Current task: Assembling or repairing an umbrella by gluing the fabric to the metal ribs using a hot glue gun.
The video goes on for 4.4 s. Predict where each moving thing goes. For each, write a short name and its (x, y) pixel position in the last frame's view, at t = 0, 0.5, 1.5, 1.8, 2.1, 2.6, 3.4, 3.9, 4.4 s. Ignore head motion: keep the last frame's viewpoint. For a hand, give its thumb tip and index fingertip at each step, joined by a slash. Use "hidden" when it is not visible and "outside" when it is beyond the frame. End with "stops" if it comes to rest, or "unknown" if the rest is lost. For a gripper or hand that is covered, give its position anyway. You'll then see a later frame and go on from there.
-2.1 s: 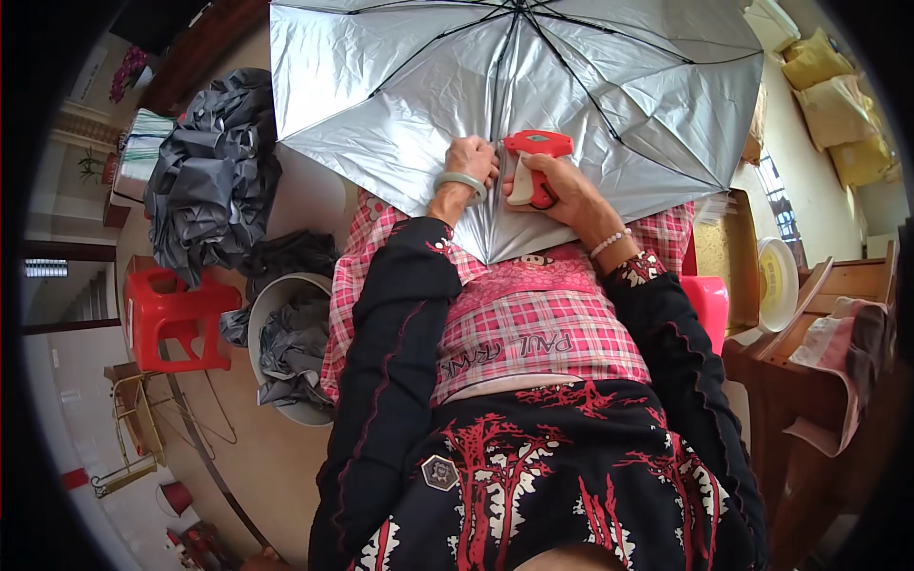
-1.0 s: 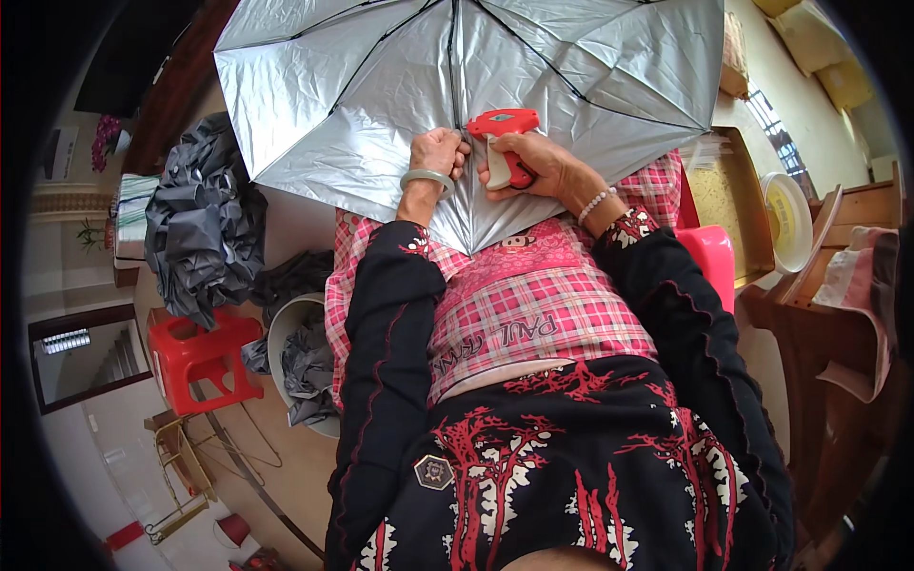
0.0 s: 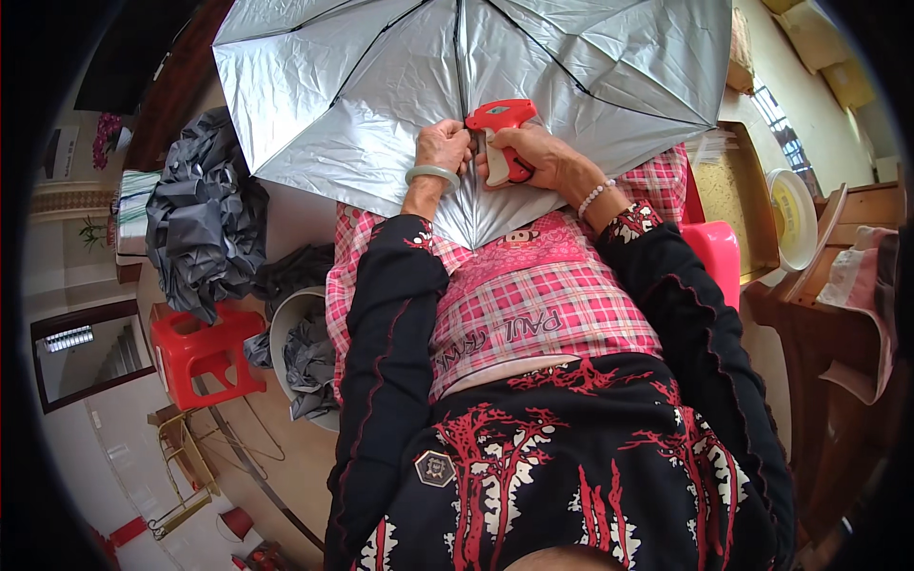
open silver umbrella: (463, 57) (466, 45) (461, 40) (465, 45) (466, 45) (467, 46) (467, 42) (464, 45) (463, 32)
left hand: (467, 132)/(473, 134) (463, 129)/(465, 133) (432, 129)/(435, 138) (451, 126)/(461, 137) (467, 124)/(478, 134) stops
right hand: (490, 139)/(482, 141) (494, 134)/(490, 136) (484, 130)/(485, 129) (495, 128)/(487, 132) (500, 126)/(488, 134) (494, 133)/(488, 136) (503, 124)/(489, 130) (489, 131)/(478, 137) (483, 135)/(480, 143)

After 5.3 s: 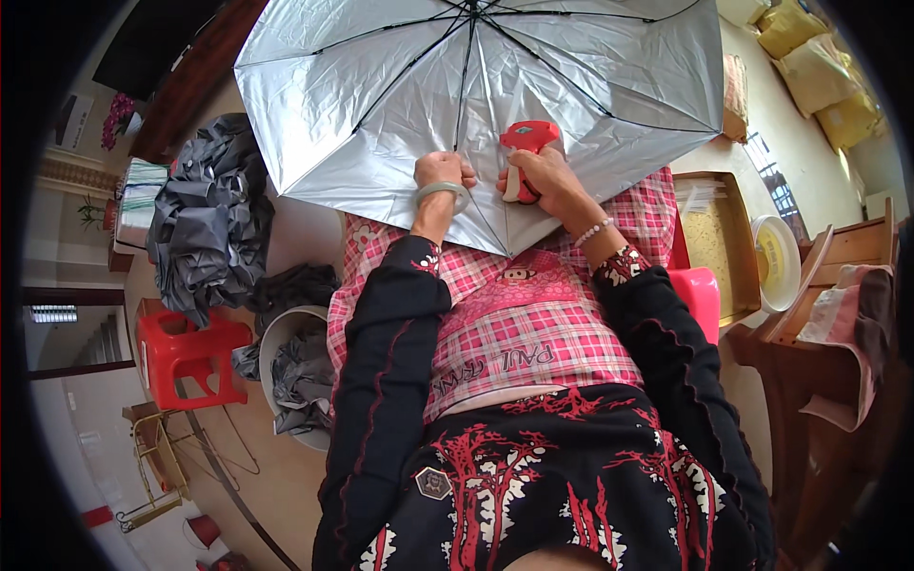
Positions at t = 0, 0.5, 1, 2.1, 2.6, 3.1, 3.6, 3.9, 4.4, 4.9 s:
red gun tool with white trigger: (530, 144) (520, 162) (523, 167) (517, 167) (516, 157) (541, 140) (548, 150) (532, 161) stops
left hand: (459, 149)/(466, 162) (467, 159)/(470, 169) (476, 163)/(483, 175) (477, 162)/(484, 177) (470, 163)/(472, 171) (446, 154)/(429, 155) (458, 165)/(465, 172) (464, 169)/(471, 176) (477, 165)/(484, 174) (491, 164)/(499, 177)
right hand: (512, 156)/(510, 160) (508, 171)/(496, 172) (507, 176)/(497, 178) (502, 172)/(493, 180) (505, 171)/(501, 177) (532, 157)/(538, 165) (537, 163)/(532, 167) (517, 176)/(516, 177) (524, 170)/(513, 178) (525, 168)/(512, 178)

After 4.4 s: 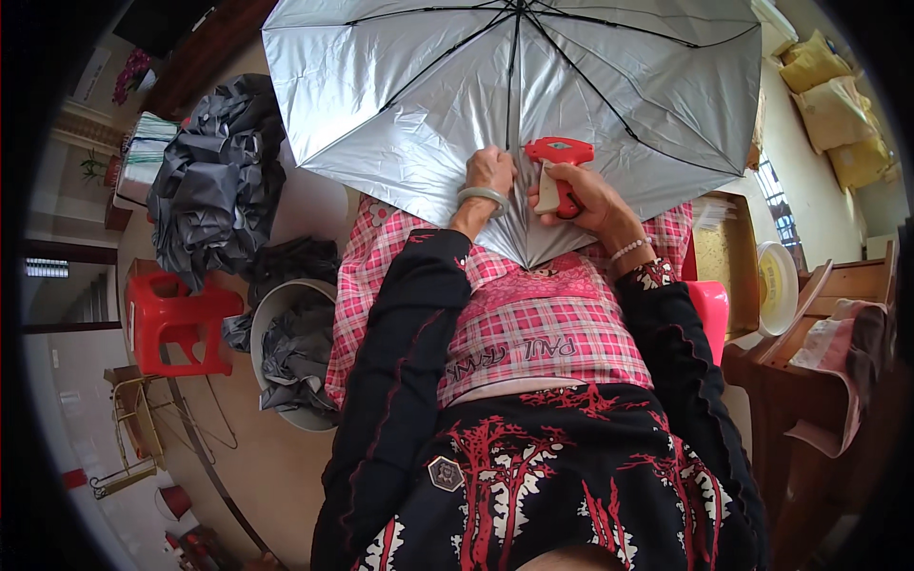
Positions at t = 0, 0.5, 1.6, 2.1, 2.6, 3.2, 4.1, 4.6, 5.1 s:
red gun tool with white trigger: (560, 160) (559, 161) (553, 159) (572, 139) (605, 131) (549, 148) (546, 163) stops
left hand: (500, 155)/(505, 166) (515, 155)/(521, 169) (514, 152)/(521, 166) (491, 138)/(494, 146) (459, 137)/(442, 140) (471, 147)/(480, 154) (502, 155)/(499, 164) (504, 160)/(502, 169) (503, 160)/(510, 174)
right hand: (550, 165)/(537, 171) (551, 164)/(536, 172) (540, 165)/(529, 172) (558, 159)/(553, 163) (585, 145)/(584, 146) (536, 156)/(533, 160) (533, 170)/(525, 174) stops

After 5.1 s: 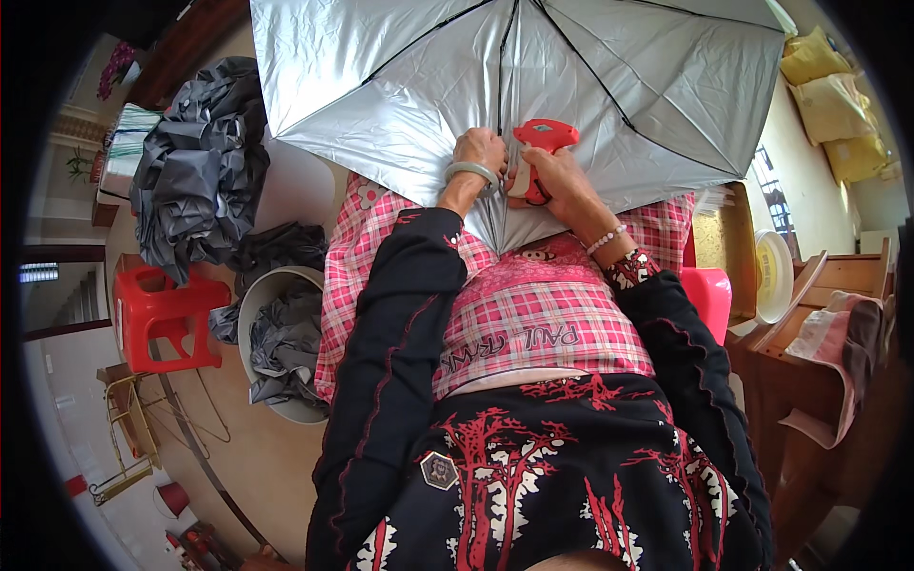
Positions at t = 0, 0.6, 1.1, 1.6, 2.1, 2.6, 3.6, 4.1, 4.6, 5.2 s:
open silver umbrella: (516, 60) (515, 56) (516, 55) (512, 56) (513, 56) (508, 54) (499, 33) (501, 35) (489, 38) (502, 43)
red gun tool with white trigger: (544, 144) (551, 146) (547, 145) (548, 145) (544, 144) (539, 143) (601, 100) (600, 99) (601, 119) (583, 124)
left hand: (496, 140)/(503, 154) (500, 137)/(506, 153) (501, 136)/(507, 150) (499, 141)/(505, 153) (502, 141)/(507, 151) (496, 141)/(502, 152) (396, 94)/(382, 91) (447, 124)/(433, 125) (466, 140)/(457, 144) (486, 133)/(491, 140)
right hand: (524, 149)/(516, 156) (542, 146)/(526, 150) (536, 148)/(522, 154) (538, 149)/(523, 156) (532, 152)/(520, 159) (528, 156)/(522, 164) (598, 125)/(609, 111) (588, 121)/(598, 109) (589, 127)/(582, 128) (568, 135)/(563, 137)

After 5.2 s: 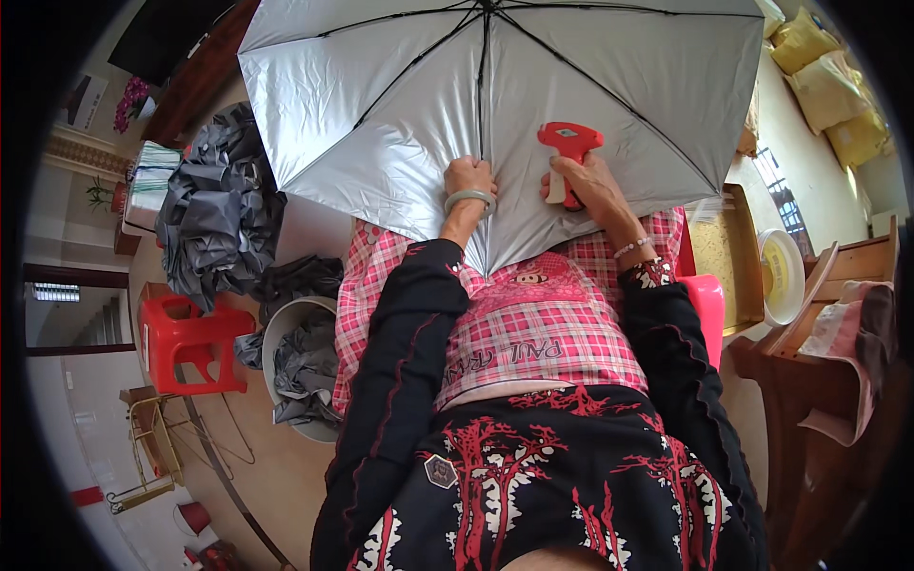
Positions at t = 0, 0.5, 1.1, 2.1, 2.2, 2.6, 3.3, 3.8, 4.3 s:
open silver umbrella: (490, 76) (489, 82) (492, 80) (488, 89) (490, 88) (489, 77) (470, 68) (488, 71) (485, 80)
red gun tool with white trigger: (570, 147) (521, 163) (532, 168) (530, 165) (531, 165) (523, 164) (573, 109) (580, 107) (564, 123)
left hand: (483, 164)/(489, 170) (484, 171)/(490, 177) (490, 167)/(495, 176) (488, 166)/(492, 176) (488, 166)/(492, 175) (487, 168)/(493, 175) (454, 166)/(454, 170) (416, 128)/(412, 125) (512, 159)/(492, 158)
right hand: (556, 159)/(553, 162) (505, 178)/(503, 179) (524, 168)/(513, 174) (518, 172)/(507, 182) (518, 173)/(507, 182) (510, 177)/(501, 180) (564, 132)/(561, 130) (566, 129)/(568, 128) (561, 147)/(564, 150)

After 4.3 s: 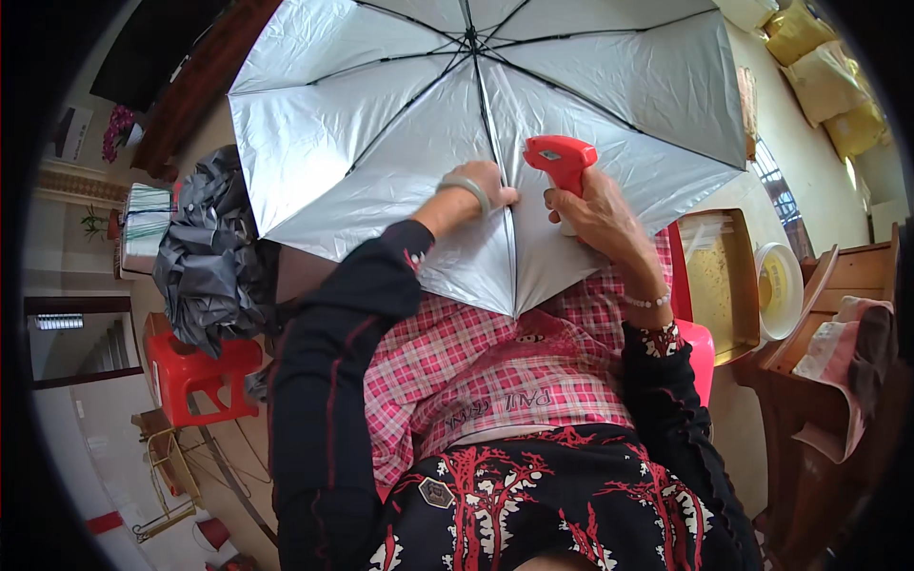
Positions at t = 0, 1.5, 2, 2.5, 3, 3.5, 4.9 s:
open silver umbrella: (478, 107) (478, 118) (480, 116) (480, 118) (480, 120) (474, 104) (483, 59)
red gun tool with white trigger: (563, 164) (518, 203) (531, 208) (533, 206) (529, 204) (524, 202) (541, 67)
left hand: (509, 192)/(489, 190) (466, 197)/(475, 207) (474, 199)/(486, 210) (489, 204)/(496, 214) (490, 203)/(497, 211) (488, 203)/(494, 211) (465, 121)/(454, 122)
right hand: (559, 193)/(563, 191) (504, 219)/(502, 220) (523, 213)/(510, 213) (524, 212)/(511, 214) (519, 212)/(508, 218) (511, 216)/(505, 222) (549, 94)/(552, 89)

